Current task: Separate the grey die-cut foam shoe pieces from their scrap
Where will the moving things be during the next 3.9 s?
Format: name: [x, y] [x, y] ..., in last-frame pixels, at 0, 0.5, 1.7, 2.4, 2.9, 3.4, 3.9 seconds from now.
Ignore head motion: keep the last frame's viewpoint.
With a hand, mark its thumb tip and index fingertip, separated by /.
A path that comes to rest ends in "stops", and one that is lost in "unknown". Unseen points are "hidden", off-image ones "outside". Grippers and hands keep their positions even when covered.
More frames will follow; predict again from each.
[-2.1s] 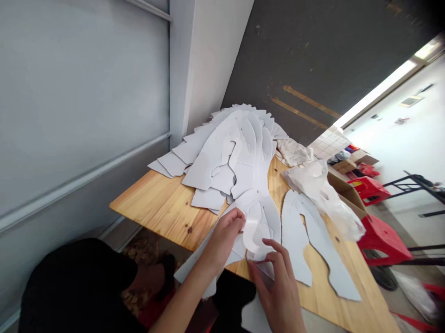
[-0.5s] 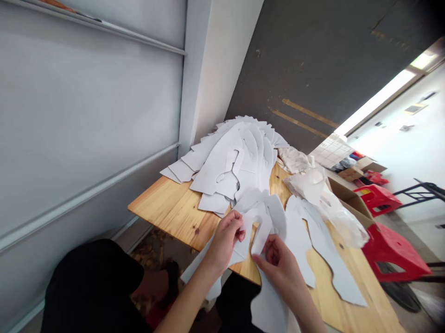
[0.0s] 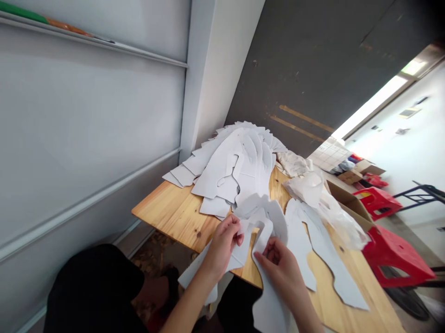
white U-shaped die-cut strip: [264, 227] [268, 213] [273, 244] [265, 233] [260, 234] stops
right hand: [256, 252]/[263, 254] [271, 261]/[276, 259] [296, 279]/[287, 280] [261, 258]/[263, 262] [253, 262]/[259, 266] [252, 265]/[259, 268] [250, 268]/[258, 269]

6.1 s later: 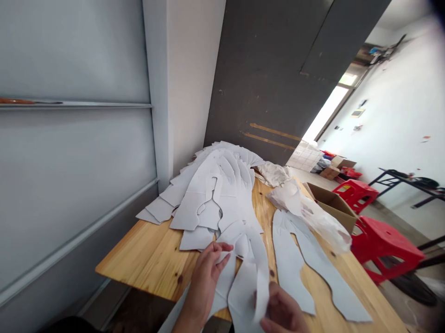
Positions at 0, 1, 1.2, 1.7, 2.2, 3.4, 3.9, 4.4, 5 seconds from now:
white U-shaped die-cut strip: [256, 248] [244, 262] stops
left hand: [222, 250]/[224, 255] [220, 251]/[221, 260] [217, 253]/[218, 261] stops
right hand: [262, 321]/[261, 310] [236, 300]/[243, 299] [238, 299]/[244, 299] [236, 294]/[246, 296] [238, 296]/[248, 297] [237, 300]/[245, 300] stops

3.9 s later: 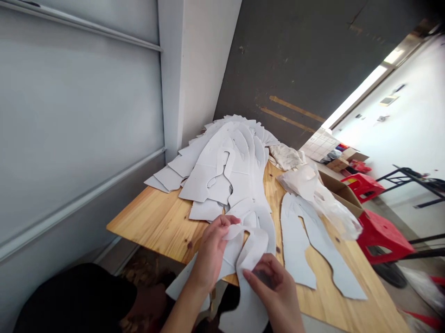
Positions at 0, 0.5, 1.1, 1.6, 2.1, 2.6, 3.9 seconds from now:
right hand: [244, 268]/[251, 270] [244, 269]/[251, 270] [242, 266]/[251, 269] [242, 268]/[250, 268] [241, 269]/[249, 262] [242, 267]/[249, 268] [241, 258]/[250, 261]

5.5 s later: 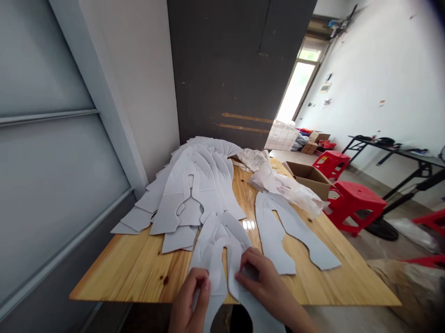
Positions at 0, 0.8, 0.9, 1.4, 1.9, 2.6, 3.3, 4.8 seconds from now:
white U-shaped die-cut strip: [228, 241] [234, 250] [234, 246] [236, 254] [235, 250] [233, 243] stops
right hand: [240, 275]/[243, 275] [241, 287]/[244, 285] [239, 286]/[244, 285] [242, 283]/[246, 281] unknown

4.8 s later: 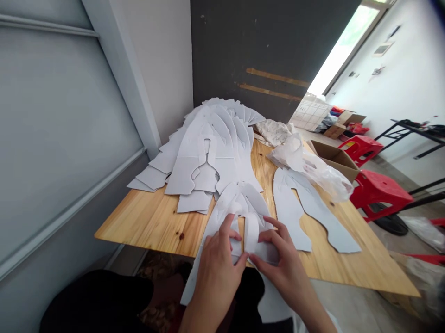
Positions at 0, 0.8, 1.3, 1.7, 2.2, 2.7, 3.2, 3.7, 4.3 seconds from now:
right hand: [253, 252]/[259, 248] [250, 245]/[257, 251] [251, 241]/[259, 249] [252, 236]/[259, 245] [251, 235]/[257, 244] [250, 234]/[256, 244] [251, 227]/[251, 214] [251, 226]/[248, 214] [251, 226]/[246, 214]

